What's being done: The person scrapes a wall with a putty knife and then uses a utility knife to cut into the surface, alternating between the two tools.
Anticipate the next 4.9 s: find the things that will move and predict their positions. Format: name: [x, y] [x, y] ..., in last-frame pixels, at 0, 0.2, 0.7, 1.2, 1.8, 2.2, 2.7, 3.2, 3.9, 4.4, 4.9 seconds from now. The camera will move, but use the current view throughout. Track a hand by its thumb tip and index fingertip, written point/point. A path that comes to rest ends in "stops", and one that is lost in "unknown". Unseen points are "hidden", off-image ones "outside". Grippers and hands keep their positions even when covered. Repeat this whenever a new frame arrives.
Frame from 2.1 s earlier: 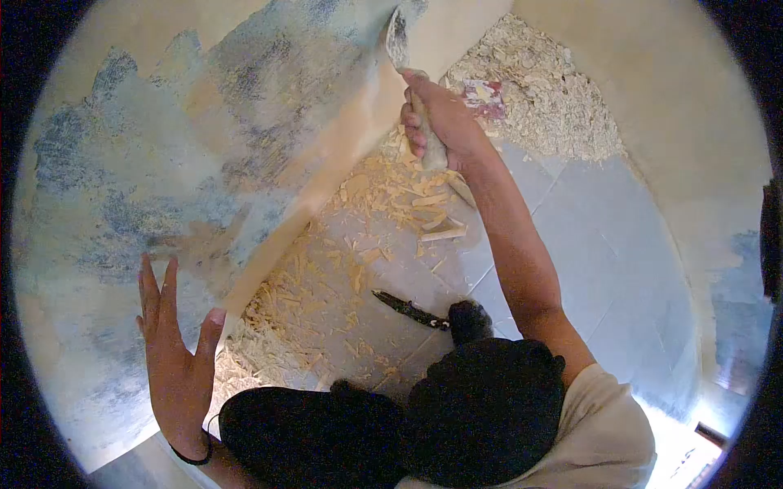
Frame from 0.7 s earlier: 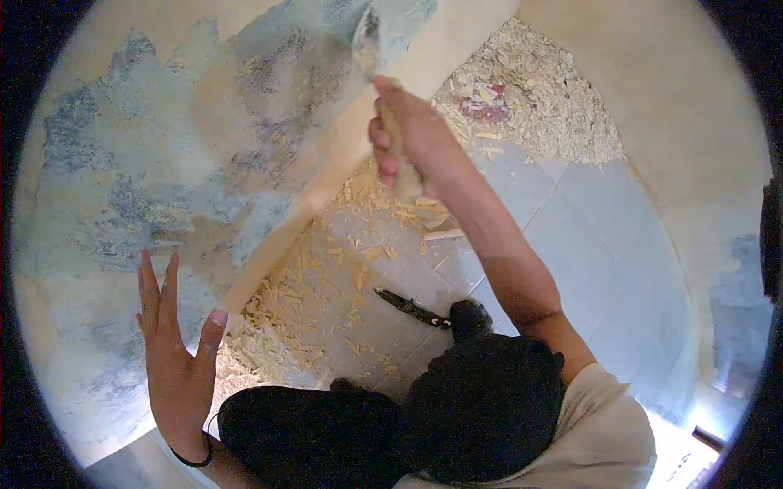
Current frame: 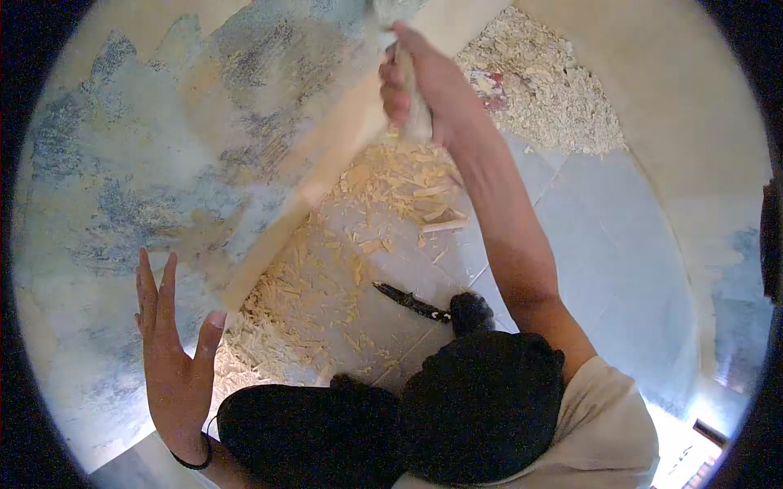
wooden-handled putty knife: [400, 51] [380, 66] [385, 70] [384, 78] [429, 27] [363, 83] [366, 63] [370, 46] [400, 37] [392, 37] [375, 43]
right hand: [399, 25]/[392, 57] [378, 51]/[373, 84] [384, 53]/[378, 82] [380, 56]/[381, 87] [425, 6]/[420, 29] [360, 62]/[358, 93] [366, 39]/[358, 75] [369, 22]/[361, 50] [402, 13]/[393, 41] [389, 15]/[383, 48] [370, 16]/[362, 53]

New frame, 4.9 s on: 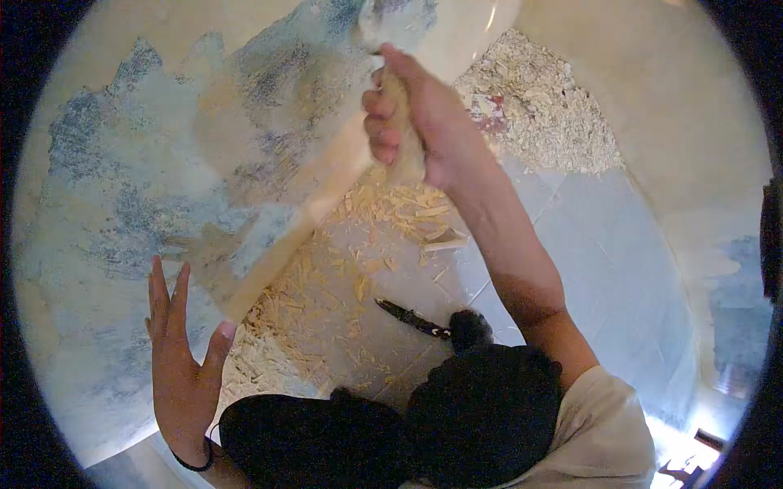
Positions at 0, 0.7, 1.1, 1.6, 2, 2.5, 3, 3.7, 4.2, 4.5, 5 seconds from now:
wooden-handled putty knife: [388, 73] [408, 39] [388, 45] [410, 27] [395, 49] [394, 163] [373, 266] [330, 285] [290, 266] [290, 267] [286, 256]
right hand: [385, 47]/[376, 82] [407, 17]/[398, 45] [389, 15]/[378, 49] [412, 1]/[403, 29] [396, 22]/[391, 56] [379, 169]/[389, 180] [361, 267]/[372, 274] [324, 296]/[341, 303] [275, 278]/[291, 291] [274, 274]/[292, 287] [274, 264]/[291, 277]

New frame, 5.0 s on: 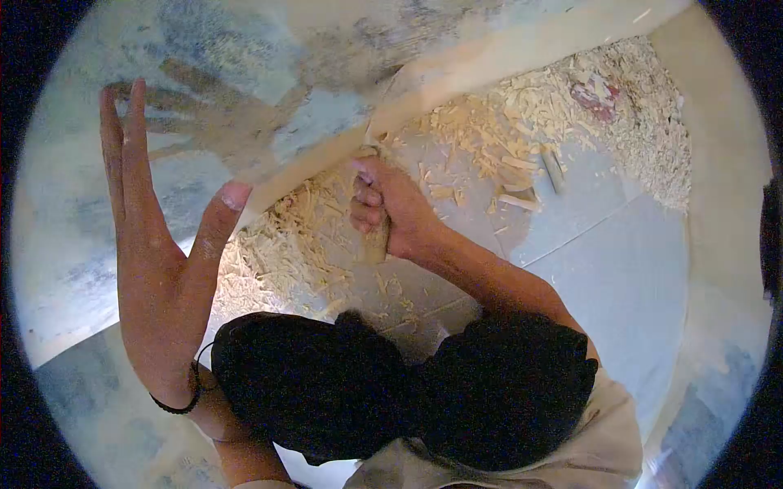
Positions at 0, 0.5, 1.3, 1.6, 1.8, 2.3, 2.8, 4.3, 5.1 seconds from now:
wooden-handled putty knife: [373, 153] [441, 113] [385, 166] [417, 127] [475, 99] [392, 147] [383, 166] [368, 168] [378, 160]
left hand: [222, 179]/[142, 82] [169, 246]/[81, 170] unknown
right hand: [354, 158]/[369, 180] [437, 102]/[439, 124] [361, 174]/[374, 187] [397, 133]/[396, 145] [463, 97]/[453, 99] [373, 150]/[384, 166] [363, 170]/[371, 196] [351, 170]/[359, 195] [362, 159]/[369, 188]

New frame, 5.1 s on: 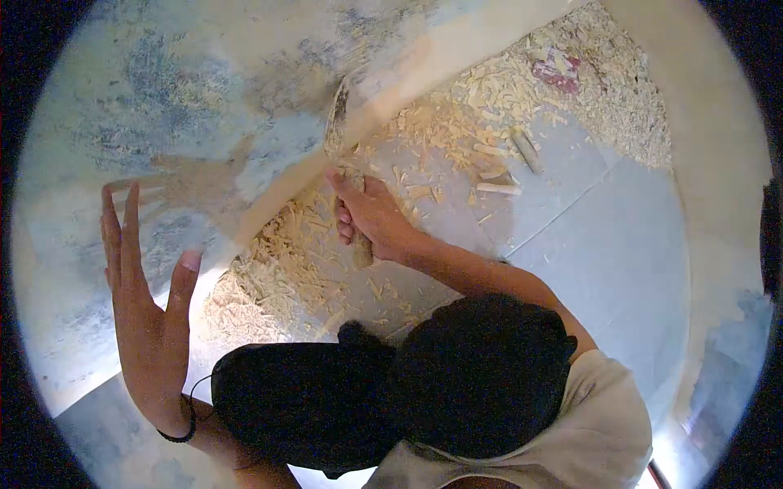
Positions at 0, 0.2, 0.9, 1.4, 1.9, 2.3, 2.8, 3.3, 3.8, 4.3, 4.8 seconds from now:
wooden-handled putty knife: [345, 169] [390, 111] [358, 174] [383, 143] [417, 106] [371, 149] [385, 147] [392, 144] [435, 95] [417, 117] [461, 84]
right hand: [329, 170]/[341, 197] [371, 110]/[375, 139] [344, 168]/[348, 194] [366, 145]/[377, 172] [411, 92]/[408, 122] [357, 142]/[364, 172] [371, 144]/[380, 173] [377, 140]/[382, 169] [431, 76]/[425, 102] [402, 107]/[410, 133] [455, 72]/[452, 97]

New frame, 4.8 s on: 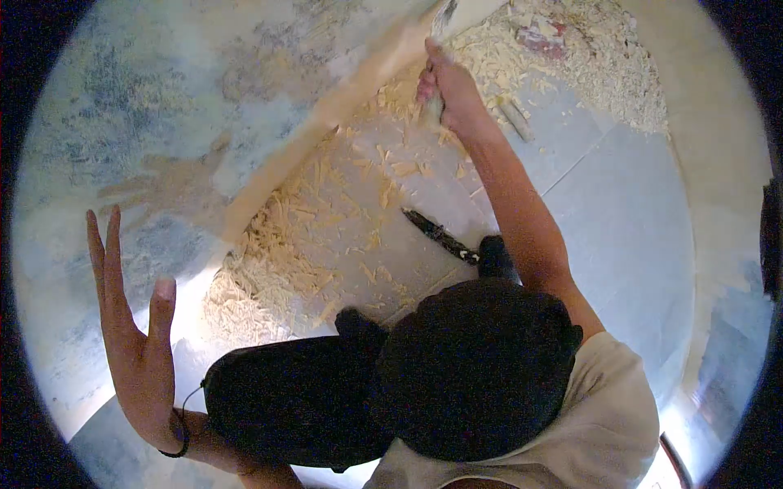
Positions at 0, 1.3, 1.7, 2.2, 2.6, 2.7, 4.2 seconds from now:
wooden-handled putty knife: [437, 51] [426, 58] [442, 38] [460, 26] [428, 53] [465, 19] [461, 30]
right hand: [429, 40]/[428, 66] [418, 47]/[424, 77] [430, 23]/[433, 53] [454, 12]/[451, 37] [417, 41]/[426, 66] [454, 3]/[456, 29] [449, 18]/[459, 49]

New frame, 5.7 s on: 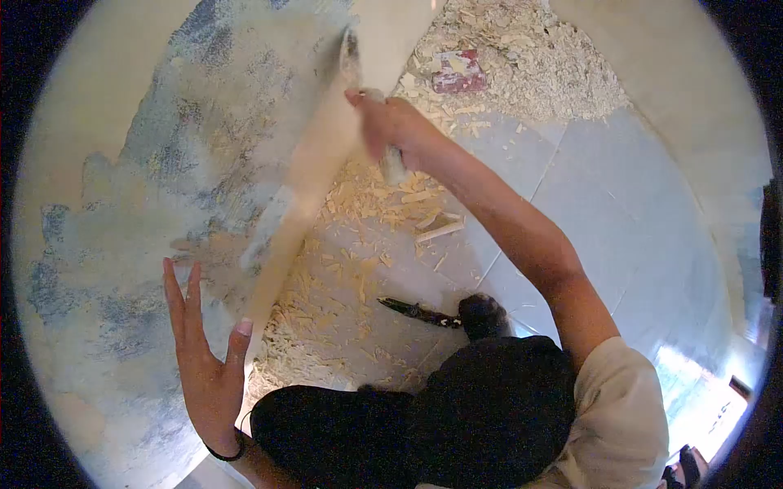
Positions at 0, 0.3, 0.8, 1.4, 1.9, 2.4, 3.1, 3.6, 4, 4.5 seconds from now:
wooden-handled putty knife: [368, 98] [373, 68] [388, 51] [401, 57] [294, 257] [299, 264] [303, 242] [324, 186] [300, 245] [306, 252]
left hand: [247, 318]/[197, 264] [247, 319]/[197, 268] [247, 325]/[197, 272] [245, 332]/[195, 278] [240, 339]/[188, 287] unknown
right hand: [348, 93]/[362, 115] [353, 63]/[368, 88] [367, 35]/[378, 59] [376, 20]/[374, 43] [281, 270]/[302, 288] [282, 270]/[298, 283] [288, 245]/[301, 265] [312, 177]/[318, 202] [284, 237]/[300, 262] [293, 249]/[313, 268]

